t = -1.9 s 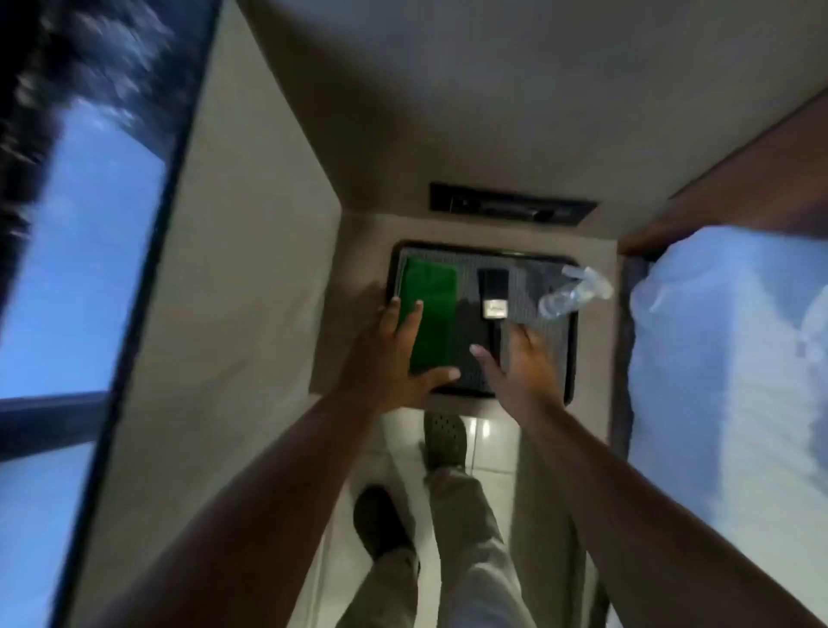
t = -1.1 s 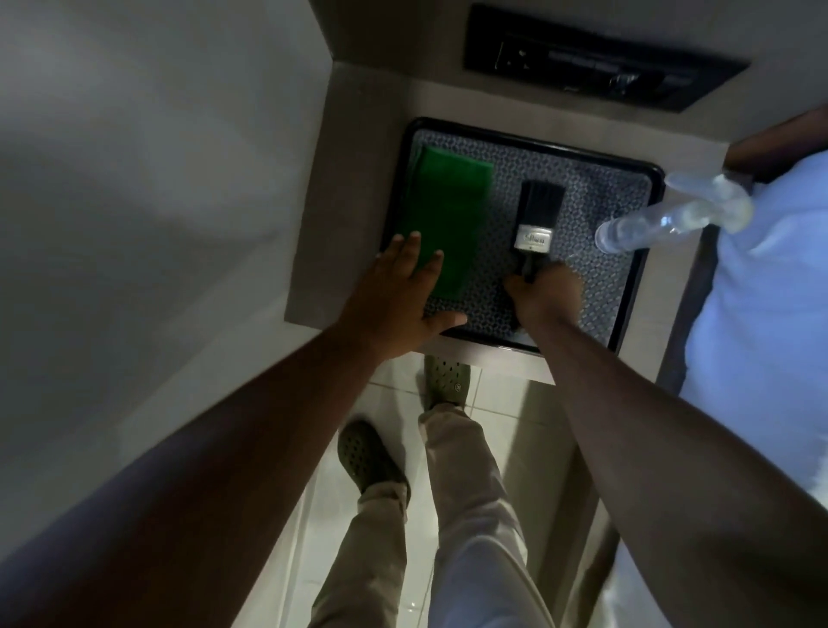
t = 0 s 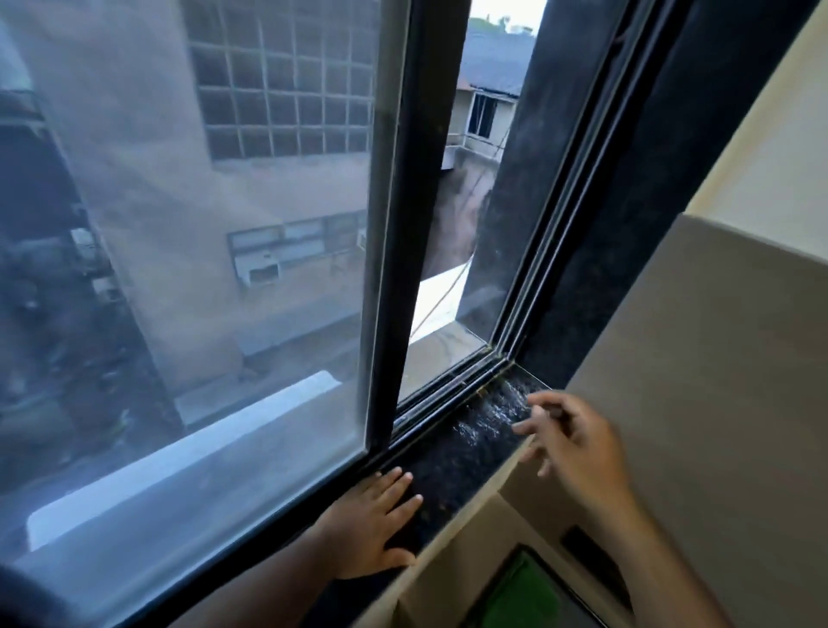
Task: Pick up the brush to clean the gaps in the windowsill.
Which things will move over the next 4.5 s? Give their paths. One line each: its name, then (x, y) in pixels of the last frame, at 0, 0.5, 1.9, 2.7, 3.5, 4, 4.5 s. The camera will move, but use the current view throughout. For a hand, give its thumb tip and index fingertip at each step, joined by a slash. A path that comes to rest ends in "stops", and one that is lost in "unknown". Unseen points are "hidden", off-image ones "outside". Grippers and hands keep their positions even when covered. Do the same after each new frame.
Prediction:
black paintbrush with metal band: (554, 414) (421, 403) (493, 336) (444, 380) (453, 375) (423, 396) (476, 357)
left hand: (411, 569)/(402, 520) (418, 538)/(422, 476) (433, 518)/(430, 464) stops
right hand: (536, 411)/(523, 399) (419, 394)/(417, 400) (505, 323)/(494, 330) (462, 356)/(450, 368) (453, 370)/(448, 377) (434, 383)/(425, 388) (478, 352)/(474, 360)

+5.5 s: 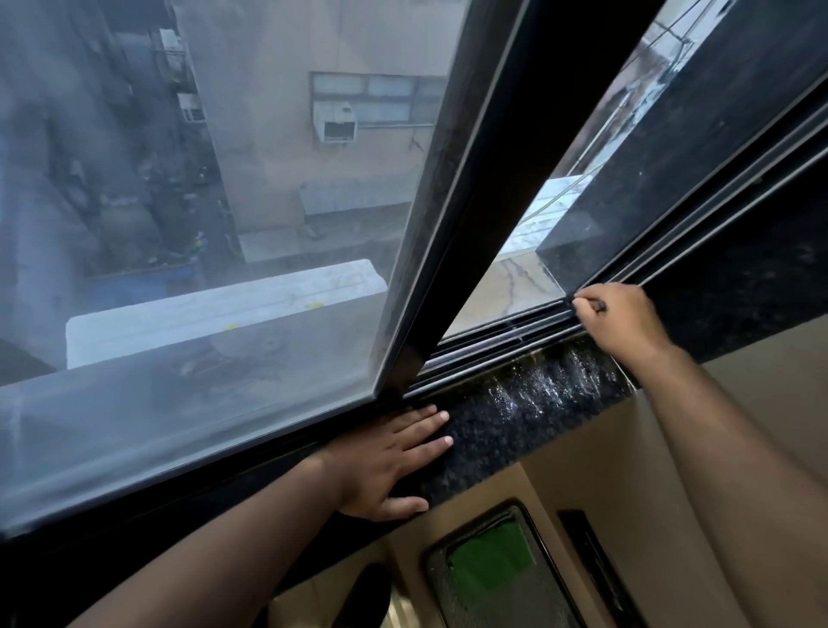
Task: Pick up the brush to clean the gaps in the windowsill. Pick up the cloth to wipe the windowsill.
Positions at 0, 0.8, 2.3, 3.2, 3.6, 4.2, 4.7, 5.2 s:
black paintbrush with metal band: (593, 306) (565, 317) (585, 298) (502, 397) (488, 441) (337, 483) (332, 490) (286, 489)
left hand: (427, 496)/(447, 430) (429, 498)/(447, 432) (429, 501)/(451, 434) (500, 399)/(515, 422) (487, 450)/(489, 462) (321, 477)/(329, 470) (324, 473)/(327, 474) (477, 563)/(476, 551)
right hand: (581, 304)/(578, 314) (560, 312)/(561, 324) (585, 294)/(588, 312) (498, 455)/(513, 412) (524, 466)/(495, 458) (333, 493)/(331, 517) (336, 498)/(335, 541) (531, 593)/(523, 603)

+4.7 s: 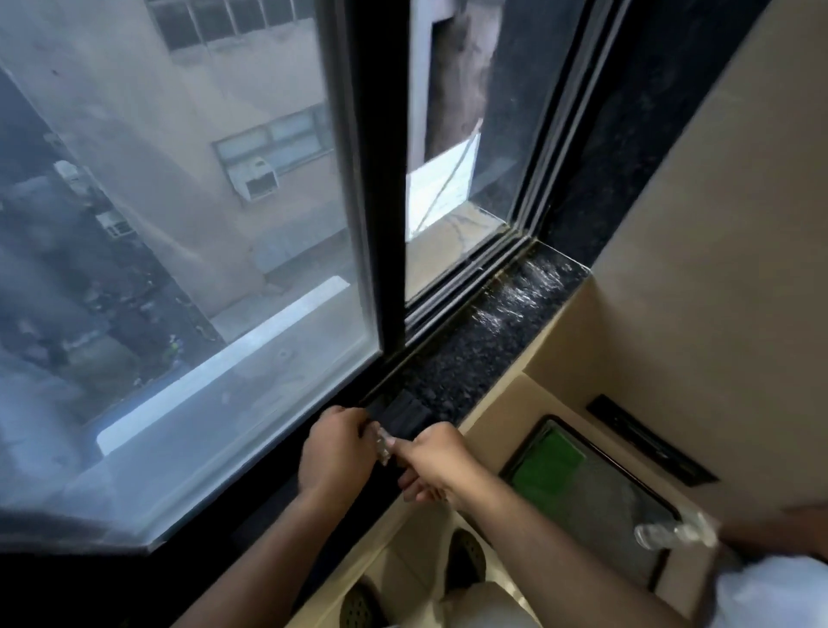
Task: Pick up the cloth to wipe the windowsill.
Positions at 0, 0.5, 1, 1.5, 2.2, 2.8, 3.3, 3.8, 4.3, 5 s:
black paintbrush with metal band: (383, 444) (330, 472) stops
folded green cloth: (547, 474) (547, 474) (553, 471) (593, 431) (542, 283) (540, 276) (500, 307) (529, 278) (525, 297) (515, 298)
left hand: (369, 423)/(372, 424) (530, 465)/(527, 459) (529, 467)/(522, 471) (590, 413)/(588, 433) (515, 306)/(505, 297) (504, 363)/(474, 357) (479, 356)/(463, 356) (475, 381)/(458, 353) (461, 395)/(443, 362) (454, 400)/(430, 366)
right hand: (386, 437)/(399, 467) (584, 470)/(583, 483) (555, 480)/(556, 488) (608, 437)/(608, 418) (543, 278)/(572, 254) (544, 271)/(560, 245) (477, 294)/(491, 287) (509, 279)/(540, 268) (509, 297)/(535, 279) (489, 300)/(518, 290)

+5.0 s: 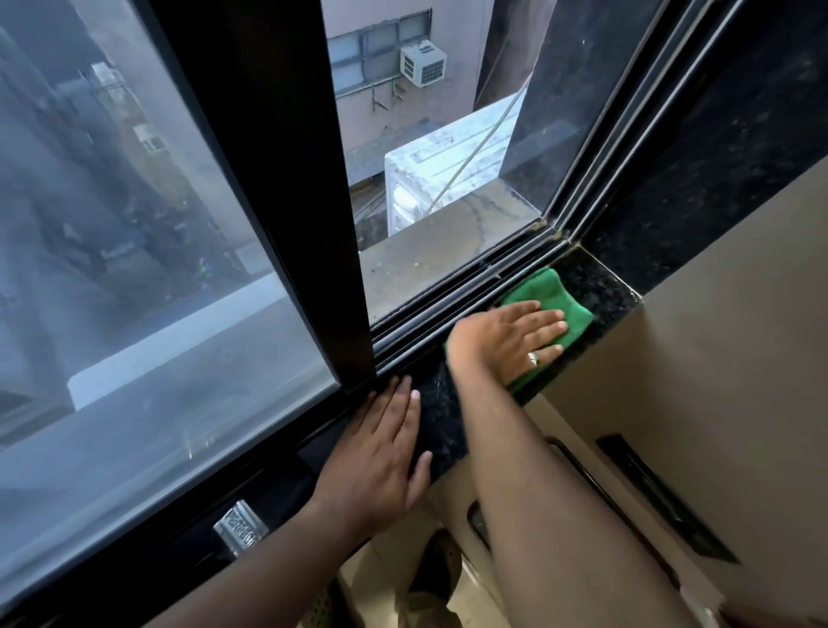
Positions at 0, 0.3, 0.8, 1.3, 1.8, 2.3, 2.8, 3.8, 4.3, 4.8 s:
folded green cloth: (533, 324) (508, 351) (522, 355) (546, 311) (572, 313) (580, 323) (561, 335) (538, 314) (555, 299) (556, 307)
left hand: (426, 453)/(407, 398) (424, 457)/(406, 400) (437, 468)/(445, 411) (443, 468)/(461, 419) (454, 443)/(479, 403) (467, 418)/(491, 378) (466, 418)/(491, 378) (466, 425)/(480, 379) (448, 437)/(459, 391) (440, 445)/(453, 398)
right hand: (499, 321)/(540, 312) (481, 356)/(520, 336) (488, 350)/(505, 320) (517, 299)/(554, 280) (540, 307)/(556, 270) (561, 300)/(615, 293) (536, 326)/(539, 290) (509, 296)/(542, 276) (526, 282)/(563, 268) (532, 292)/(556, 268)

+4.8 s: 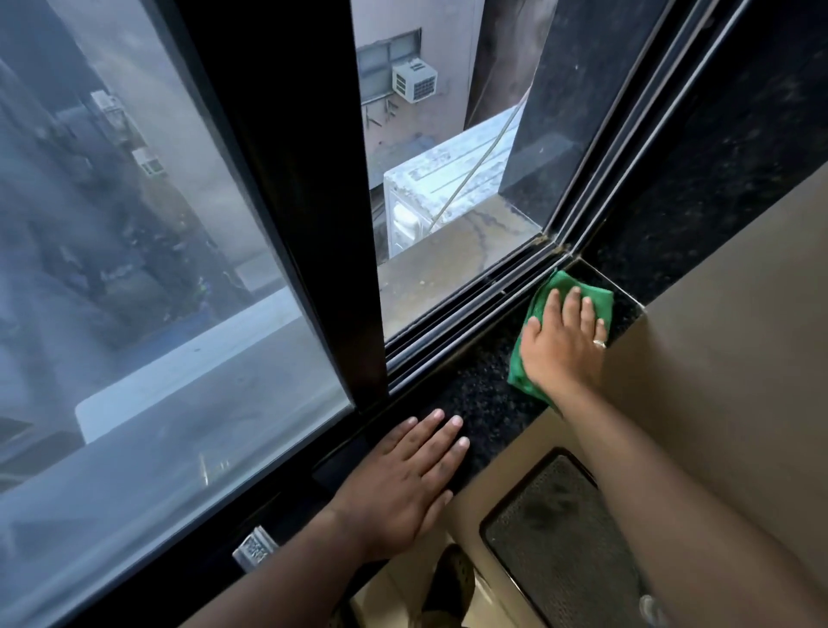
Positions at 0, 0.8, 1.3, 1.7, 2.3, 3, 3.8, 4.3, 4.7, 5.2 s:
folded green cloth: (560, 334) (514, 369) (532, 364) (576, 356) (532, 405) (544, 363) (500, 405) (484, 433) (481, 458) (566, 520)
left hand: (449, 486)/(460, 436) (443, 496)/(454, 445) (442, 505)/(453, 452) (442, 511)/(455, 456) (453, 510)/(470, 453) (453, 496)/(471, 441) (450, 492)/(456, 436) (461, 432)/(446, 451) (461, 437)/(460, 423) (552, 494)/(565, 499)
right hand: (535, 321)/(558, 294) (483, 357)/(514, 330) (497, 347)/(519, 317) (557, 352)/(554, 315) (528, 434)/(508, 391) (506, 356)/(521, 322) (465, 407)/(469, 363) (504, 406)/(533, 375) (499, 438)/(495, 439) (606, 528)/(602, 499)

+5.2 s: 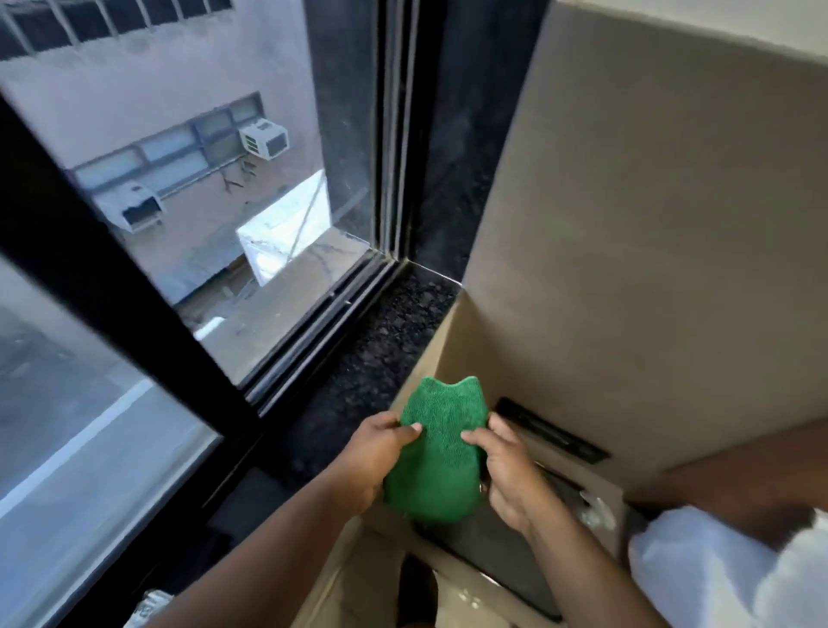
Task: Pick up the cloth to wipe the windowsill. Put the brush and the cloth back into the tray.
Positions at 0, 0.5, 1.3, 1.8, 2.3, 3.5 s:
black paintbrush with metal band: (149, 609) (149, 609) (149, 609) (149, 609) (168, 606) (516, 517)
folded green cloth: (439, 448) (475, 497) stops
left hand: (418, 429)/(428, 430) (457, 492)/(457, 475) (398, 526)/(395, 507) outside outside (505, 512)/(507, 519)
right hand: (460, 438)/(454, 418) (491, 511)/(494, 488) (460, 522)/(469, 514) outside (182, 616)/outside (522, 525)/(517, 527)

